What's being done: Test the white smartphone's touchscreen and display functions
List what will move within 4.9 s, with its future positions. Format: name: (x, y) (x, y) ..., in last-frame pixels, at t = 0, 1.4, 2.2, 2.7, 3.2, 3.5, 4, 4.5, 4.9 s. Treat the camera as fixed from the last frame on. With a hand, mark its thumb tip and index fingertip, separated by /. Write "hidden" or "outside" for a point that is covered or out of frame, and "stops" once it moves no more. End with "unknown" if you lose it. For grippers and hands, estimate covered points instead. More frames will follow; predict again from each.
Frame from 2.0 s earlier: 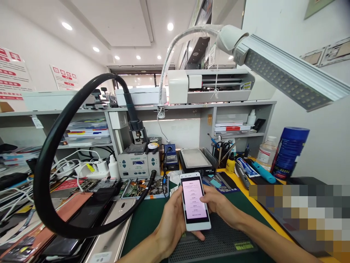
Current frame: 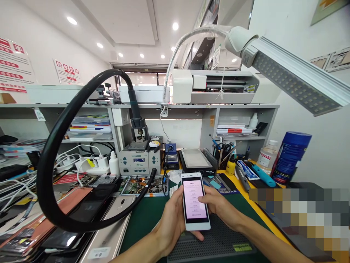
right hand: (198, 199)/(189, 190) (198, 202)/(190, 193) (201, 209)/(191, 196) (202, 211)/(189, 194) (201, 210)/(190, 195) (201, 211)/(190, 194) (204, 224)/(184, 187) (201, 227)/(184, 188) (202, 226)/(184, 188)

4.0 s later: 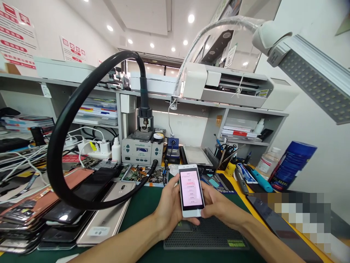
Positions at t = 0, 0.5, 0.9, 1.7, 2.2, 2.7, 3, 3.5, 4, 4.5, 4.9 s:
white smartphone: (191, 190) (192, 191) (192, 191) (193, 193) (193, 191) (193, 191) (193, 191) (193, 191) (193, 191) (192, 185) (194, 182)
right hand: (204, 217)/(187, 180) (201, 219)/(187, 181) (201, 218)/(186, 181) (200, 200)/(189, 181) (197, 201)/(190, 184) (198, 183)/(189, 182) (199, 179)/(189, 184) (198, 183)/(190, 185) (198, 190)/(189, 183) (204, 180)/(191, 180) (204, 191)/(194, 179)

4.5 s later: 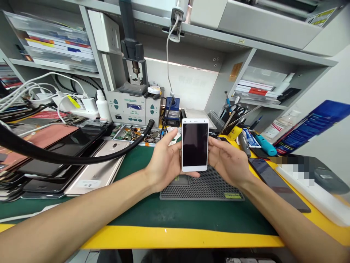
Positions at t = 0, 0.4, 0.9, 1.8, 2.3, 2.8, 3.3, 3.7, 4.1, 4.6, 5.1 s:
white smartphone: (195, 145) (198, 141) (195, 145) (197, 147) (198, 150) (198, 150) (201, 151) (200, 154) (197, 154) stops
left hand: (179, 130)/(203, 145) (188, 134)/(207, 139) (186, 134)/(203, 143) (183, 130)/(207, 141) (183, 132)/(208, 144) (185, 132)/(209, 146) (186, 129)/(210, 143) (189, 132)/(210, 144) (188, 134)/(207, 145) stops
right hand: (210, 139)/(194, 140) (209, 151)/(199, 138) (206, 153)/(193, 137) (208, 151)/(195, 138) (206, 149)/(195, 141) (204, 150)/(195, 144) (202, 150)/(195, 142) (207, 149)/(194, 141) (198, 150)/(192, 143) (199, 149)/(191, 142) (202, 151)/(192, 142)

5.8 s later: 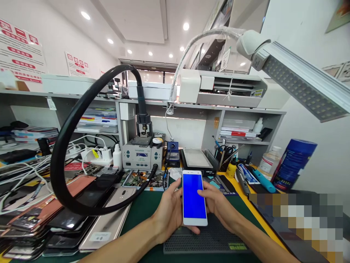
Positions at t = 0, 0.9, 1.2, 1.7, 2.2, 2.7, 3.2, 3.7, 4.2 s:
right hand: (197, 189)/(189, 182) (199, 192)/(188, 180) (199, 190)/(187, 180) (200, 187)/(188, 179) (200, 183)/(191, 185) (201, 184)/(190, 185) (200, 185)/(191, 186) (200, 183)/(190, 185) (196, 201)/(190, 189)

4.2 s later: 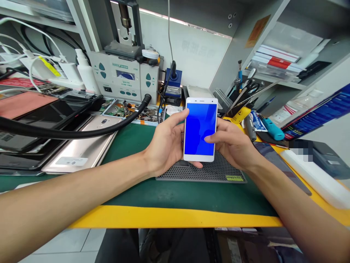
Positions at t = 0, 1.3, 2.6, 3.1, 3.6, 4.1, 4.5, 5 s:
left hand: (188, 110)/(213, 123) (187, 112)/(212, 115) (186, 112)/(213, 120) (188, 110)/(213, 120) (186, 110)/(213, 122) (188, 111)/(214, 124) (190, 111)/(216, 121) (189, 111)/(214, 120)
right hand: (205, 136)/(197, 123) (201, 133)/(193, 123) (208, 133)/(198, 120) (208, 130)/(200, 122) (209, 134)/(201, 122) (199, 136)/(195, 129) (208, 130)/(198, 119) (200, 132)/(194, 122)

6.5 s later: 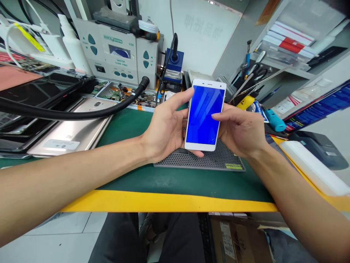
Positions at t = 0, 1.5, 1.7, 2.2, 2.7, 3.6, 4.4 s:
right hand: (212, 115)/(206, 105) (216, 105)/(204, 102) (218, 105)/(206, 100) (208, 116)/(201, 101) (214, 108)/(202, 104) (211, 115)/(203, 106) (204, 118)/(200, 108)

